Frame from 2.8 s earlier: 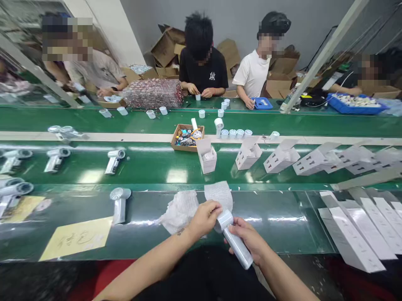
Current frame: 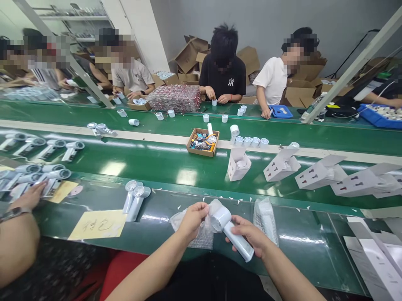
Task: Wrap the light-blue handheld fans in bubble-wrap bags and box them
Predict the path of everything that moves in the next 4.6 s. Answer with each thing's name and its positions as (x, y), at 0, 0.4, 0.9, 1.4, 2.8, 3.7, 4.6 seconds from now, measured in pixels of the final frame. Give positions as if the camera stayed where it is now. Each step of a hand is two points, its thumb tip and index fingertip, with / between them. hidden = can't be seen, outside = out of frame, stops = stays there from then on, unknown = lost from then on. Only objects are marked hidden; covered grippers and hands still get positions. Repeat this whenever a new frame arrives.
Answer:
light-blue handheld fan: (231, 229) (239, 235) (226, 257) (246, 221) (250, 218) stops
light-blue handheld fan: (138, 201) (138, 201) (138, 201) (132, 203) (231, 226) hidden (221, 241)
bubble-wrap bag: (212, 214) (228, 212) (228, 258) (245, 223) (250, 219) stops
bubble-wrap bag: hidden (185, 223) (185, 223) (185, 223) (195, 204) (206, 199) (209, 207)
left hand: (214, 209)/(211, 214) (225, 237)/(230, 242) (224, 239)/(224, 243) (154, 199)/(156, 201) (190, 205)/(183, 208) (204, 205)/(200, 197) (203, 205)/(204, 207)
right hand: (229, 231)/(225, 221) (235, 227)/(236, 225) (253, 246)/(253, 257) (240, 222)/(252, 208) (231, 220)/(227, 218) unknown

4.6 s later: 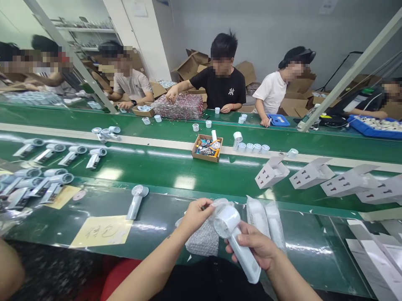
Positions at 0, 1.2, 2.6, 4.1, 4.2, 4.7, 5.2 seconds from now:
light-blue handheld fan: (236, 240) (234, 250) (239, 216) (244, 211) stops
light-blue handheld fan: (136, 201) (136, 201) (139, 200) (210, 275) (211, 279) (259, 261) (307, 217)
bubble-wrap bag: (220, 209) (218, 209) (239, 216) (243, 210) stops
bubble-wrap bag: (202, 238) (202, 238) (202, 238) (201, 227) (204, 256) (271, 270) (345, 217)
left hand: (215, 207)/(215, 209) (212, 227)/(217, 227) (147, 206)/(145, 209) (207, 250)/(206, 257) (210, 253)/(207, 257) (261, 270)/(262, 249) (315, 221)/(316, 219)
right hand: (237, 237)/(229, 223) (227, 236)/(231, 228) (237, 220)/(243, 213) (214, 253)/(218, 260) (218, 263)/(224, 279) (245, 265)/(257, 254) (340, 232)/(336, 227)

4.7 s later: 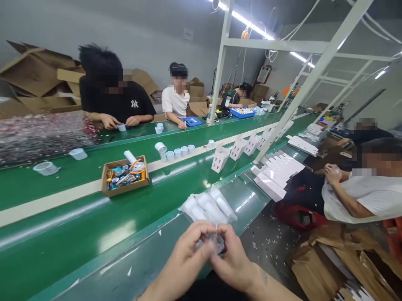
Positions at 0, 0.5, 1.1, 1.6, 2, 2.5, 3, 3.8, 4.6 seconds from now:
light-blue handheld fan: (196, 212) (196, 212) (196, 212) (196, 212) (196, 212) (214, 202) (232, 185) (232, 181) hidden
light-blue handheld fan: (212, 242) (238, 176) (248, 153) (246, 174) hidden hidden hidden hidden hidden
bubble-wrap bag: (195, 211) (195, 211) (195, 211) (195, 211) (195, 211) (215, 198) (238, 179) (239, 175) (199, 161)
bubble-wrap bag: (212, 242) (249, 163) (265, 134) (257, 159) (244, 138) (248, 134) stops
white fan box: (264, 186) (264, 186) (247, 171) (252, 168) (239, 146) (248, 137) stops
white fan box: hidden hidden (274, 160) (274, 160) (264, 175) (248, 163) (247, 166) (247, 167) (207, 157)
left hand: (214, 247)/(212, 231) (235, 183)/(236, 182) (234, 156)/(227, 160) (249, 193)/(247, 186) (218, 165)/(216, 167) (233, 210)/(239, 210) (236, 172)/(236, 174) (242, 192)/(238, 177) (200, 173)/(200, 171)
right hand: (206, 258)/(211, 238) (249, 180)/(247, 178) (246, 183)/(245, 167) (251, 187)/(250, 174) (259, 177)/(257, 176) (240, 177)/(241, 168) (242, 183)/(238, 173) (242, 184)/(239, 174) (262, 172)/(258, 168)

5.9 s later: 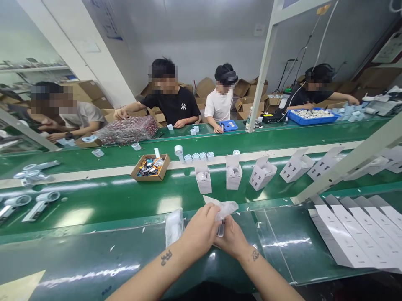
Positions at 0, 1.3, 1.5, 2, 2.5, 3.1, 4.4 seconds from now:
light-blue handheld fan: (221, 214) (223, 232) (222, 237) (213, 240) hidden hidden (188, 174)
bubble-wrap bag: (223, 210) (224, 232) (223, 237) (213, 239) (216, 240) (217, 241) (188, 176)
white fan box: (217, 226) (221, 228) (220, 229) (215, 230) (217, 231) (215, 232) (190, 180)
left hand: (217, 222)/(222, 217) (216, 236)/(221, 226) (215, 242)/(221, 227) (216, 252)/(218, 232) (219, 252)/(220, 237) (222, 249)/(220, 230) (186, 188)/(186, 180)
right hand: (213, 233)/(217, 211) (220, 235)/(217, 225) (221, 240)/(217, 225) (221, 242)/(217, 235) (225, 244)/(220, 232) unknown

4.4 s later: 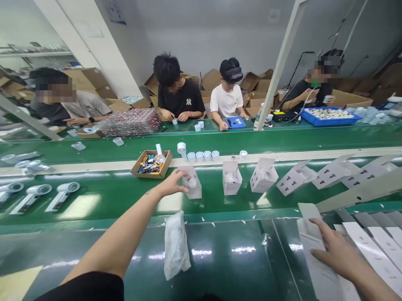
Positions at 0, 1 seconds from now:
light-blue handheld fan: (176, 243) (188, 243)
bubble-wrap bag: (176, 245) (190, 238)
bubble-wrap bag: (191, 180) (194, 191)
white fan box: (192, 184) (194, 196)
left hand: (188, 193)/(188, 183) (180, 234)/(178, 243)

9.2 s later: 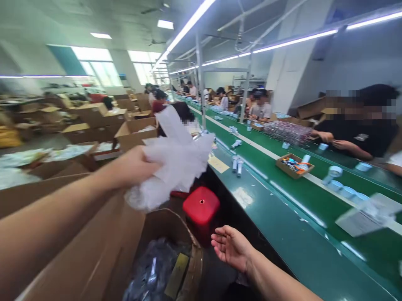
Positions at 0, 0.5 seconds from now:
bunch of bubble-wrap bags: (171, 161) (270, 192)
left hand: (188, 169)/(189, 168) (269, 199)/(273, 199)
right hand: (217, 230)/(217, 232) (296, 214)/(311, 210)

